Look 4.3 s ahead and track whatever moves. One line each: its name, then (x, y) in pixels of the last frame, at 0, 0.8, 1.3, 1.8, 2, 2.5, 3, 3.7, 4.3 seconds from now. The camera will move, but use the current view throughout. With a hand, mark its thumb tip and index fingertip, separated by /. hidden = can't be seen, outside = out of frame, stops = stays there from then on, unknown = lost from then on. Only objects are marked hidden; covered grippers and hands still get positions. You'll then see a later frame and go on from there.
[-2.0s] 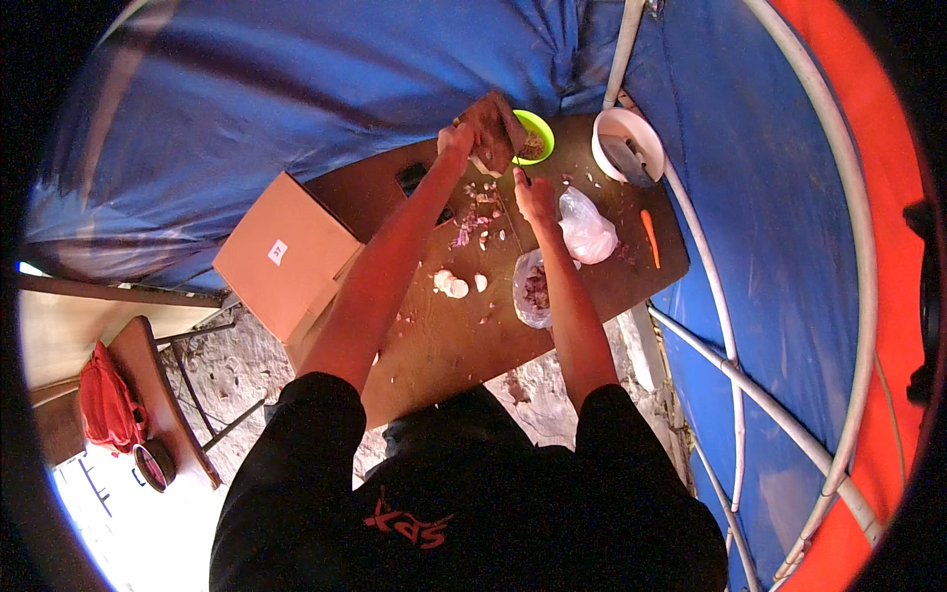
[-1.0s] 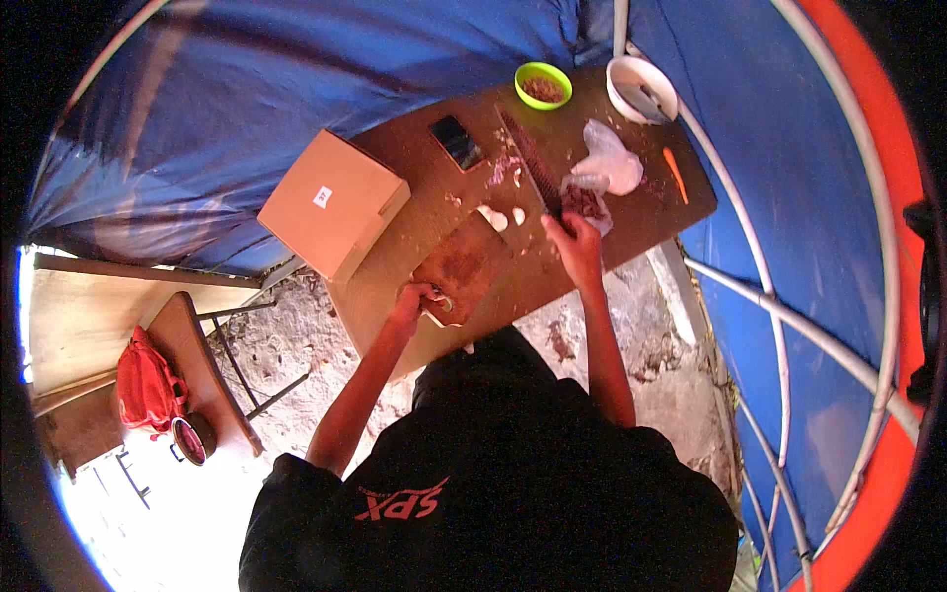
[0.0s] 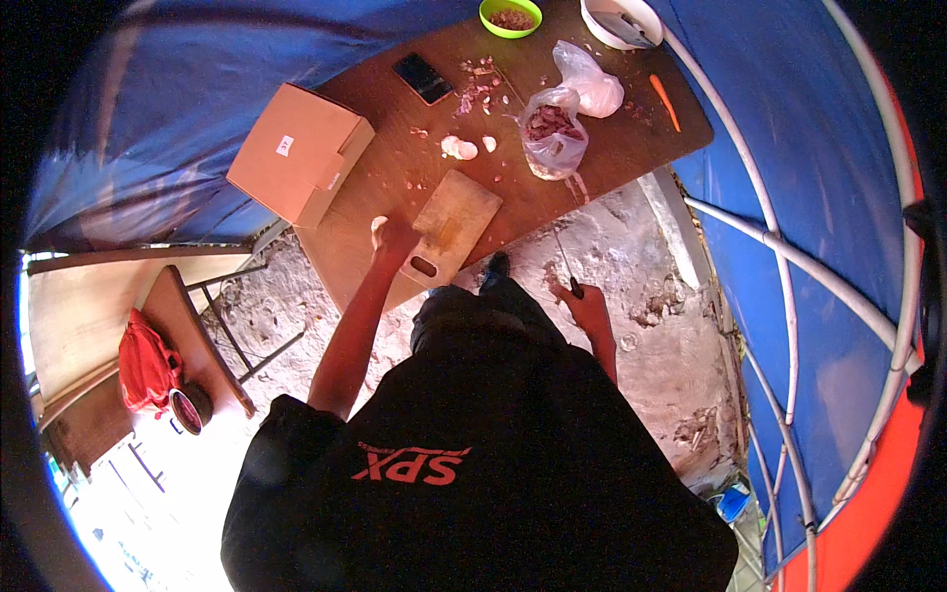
black-handled kitchen knife: (567, 265) (585, 246) (489, 238) (480, 243) (482, 244) (479, 237) (475, 241) (523, 214) (510, 177)
small purple shallot: hidden hidden (437, 226) (440, 220) (440, 221) (447, 220) (447, 221) (435, 233) (372, 200)
left hand: (422, 232)/(409, 233) (473, 185)/(472, 183) (446, 230)/(437, 220) (441, 225)/(437, 219) (442, 225)/(438, 223) (450, 227)/(444, 220) (451, 226)/(444, 220) (445, 226)/(430, 219) (363, 219)/(365, 192)
right hand: (559, 289)/(574, 304) (587, 270)/(601, 283) (503, 251)/(524, 270) (497, 251)/(511, 274) (497, 251)/(510, 276) (497, 247)/(508, 272) (492, 252)/(504, 276) (523, 248)/(537, 251) (514, 214)/(526, 203)

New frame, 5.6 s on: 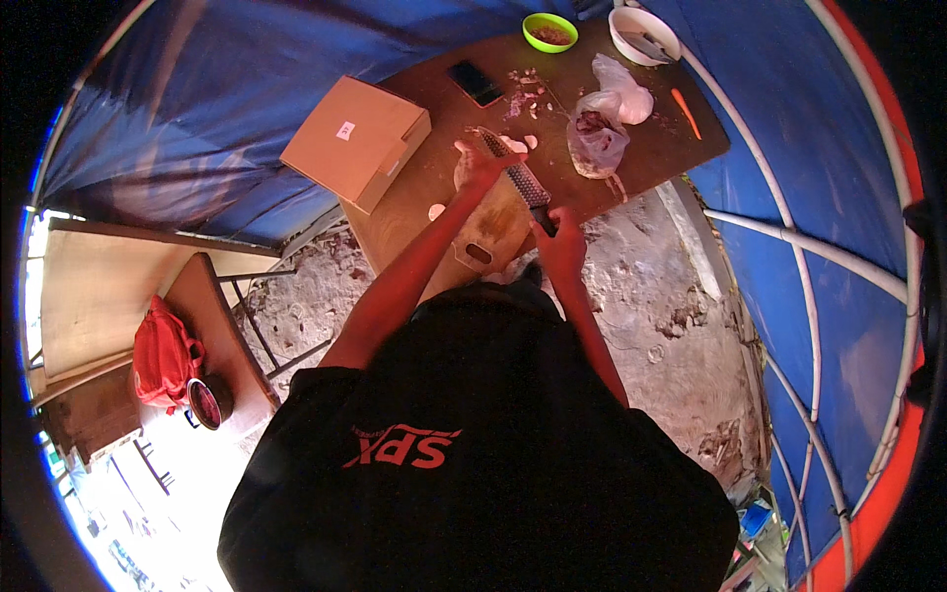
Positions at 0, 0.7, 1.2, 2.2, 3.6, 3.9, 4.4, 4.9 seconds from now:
black-handled kitchen knife: (527, 185) (557, 137) (541, 118) (507, 150) (477, 165) (477, 176) (536, 144) (562, 170)
small purple shallot: hidden hidden (495, 165) (472, 149) hidden hidden hidden hidden
left hand: (525, 159)/(455, 143) (483, 153)/(483, 116) (486, 172)/(477, 141) (462, 151)/(444, 142) (452, 174)/(449, 118) (455, 183)/(451, 127) (423, 155)/(421, 138) (431, 164)/(436, 151)
right hand: (534, 224)/(552, 216) (534, 183)/(534, 189) (506, 165)/(504, 169) (512, 204)/(515, 221) (514, 215)/(517, 222) (513, 219)/(514, 227) (540, 179)/(540, 188) (556, 198)/(570, 186)

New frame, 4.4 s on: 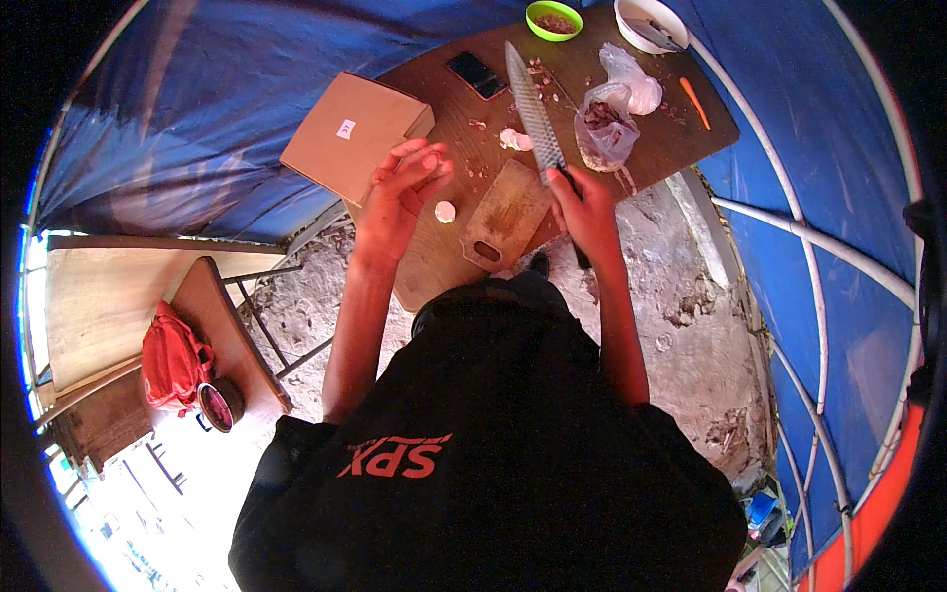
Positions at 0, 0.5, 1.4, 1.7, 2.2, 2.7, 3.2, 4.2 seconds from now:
black-handled kitchen knife: (545, 144) (570, 163) hidden hidden hidden hidden hidden (565, 161)
small purple shallot: hidden hidden (477, 159) (484, 163) (481, 178) (478, 198) (493, 209) (495, 237)
left hand: (427, 161)/(425, 142) (436, 170)/(440, 154) (457, 149)/(475, 146) (467, 177)/(472, 152) (466, 189)/(468, 166) (469, 201)/(465, 178) (483, 221)/(492, 192) (484, 250)/(487, 218)
right hand: (550, 181)/(550, 189) (564, 191)/(579, 178) (490, 169)/(487, 146) (494, 176)/(496, 156) (495, 191)/(503, 173) (490, 213)/(498, 197) (507, 217)/(511, 199) (509, 241)/(512, 224)

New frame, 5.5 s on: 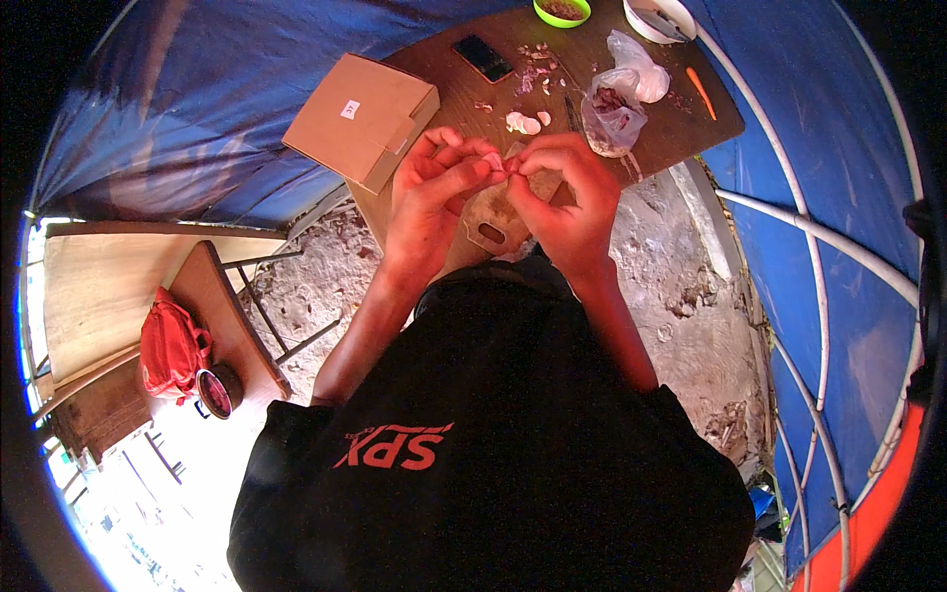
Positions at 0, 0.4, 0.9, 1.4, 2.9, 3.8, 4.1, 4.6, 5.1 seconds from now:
small purple shallot: (499, 166) (499, 162) (507, 167) (510, 170) (488, 163) (499, 183) (492, 188) (490, 191) (471, 175)
left hand: (474, 164)/(459, 138) (473, 161)/(472, 134) (495, 172)/(478, 137) (502, 175)/(480, 161) (470, 161)/(465, 138) (484, 172)/(498, 144) (483, 175)/(493, 148) (481, 174)/(489, 147) (460, 159)/(497, 137)
right hand: (518, 174)/(526, 165) (520, 180)/(529, 171) (522, 183)/(522, 164) (521, 177)/(525, 170) (545, 172)/(535, 164) (524, 181)/(523, 177) (521, 187)/(521, 181) (519, 189)/(516, 182) (530, 178)/(526, 163)

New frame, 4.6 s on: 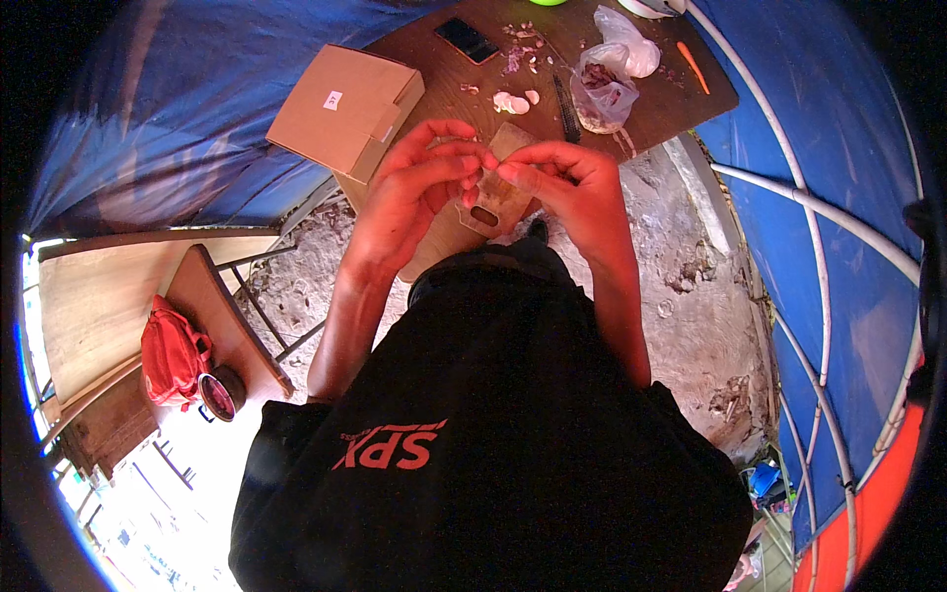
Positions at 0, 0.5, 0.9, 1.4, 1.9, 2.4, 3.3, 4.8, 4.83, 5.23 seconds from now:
small purple shallot: (476, 175) (456, 159) (465, 152) (472, 161) (481, 174) (492, 191) (480, 174) (485, 155) stops
left hand: (466, 158)/(474, 128) (442, 143)/(481, 118) (454, 155)/(488, 113) (506, 166)/(507, 90) (519, 176)/(514, 95) (554, 218)/(548, 129) (456, 121)/(506, 119) (472, 162)/(441, 112) (471, 166)/(439, 118) (461, 161)/(419, 140)
right hand: (507, 171)/(504, 164) (518, 159)/(513, 143) (508, 152)/(500, 149) (546, 144)/(551, 216) (530, 162)/(562, 255) (540, 183)/(592, 274) (486, 175)/(488, 150) (498, 153)/(494, 135) (497, 156)/(494, 138) (490, 164)/(499, 147)

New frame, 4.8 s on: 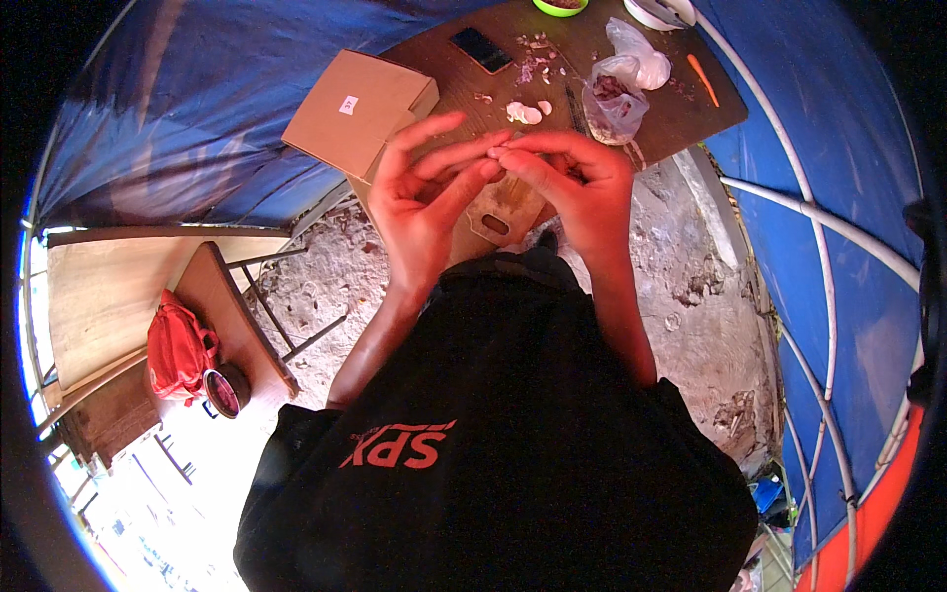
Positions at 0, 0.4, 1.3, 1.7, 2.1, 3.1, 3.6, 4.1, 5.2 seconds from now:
small purple shallot: (496, 152) (493, 145) (505, 146) (504, 153) (496, 149) (474, 169) hidden hidden (507, 161)
left hand: (483, 162)/(453, 116) (473, 157)/(434, 135) (482, 156)/(457, 120) (481, 155)/(472, 118) (479, 150)/(479, 116) (475, 156)/(478, 154) (514, 177)/(514, 156) (514, 183)/(516, 159) (490, 199)/(498, 193)
right hand: (508, 153)/(506, 136) (502, 160)/(510, 144) (513, 161)/(514, 145) (517, 162)/(516, 140) (506, 159)/(506, 144) (547, 100)/(552, 107) (566, 173)/(556, 166) (572, 167)/(558, 160) (519, 173)/(518, 169)

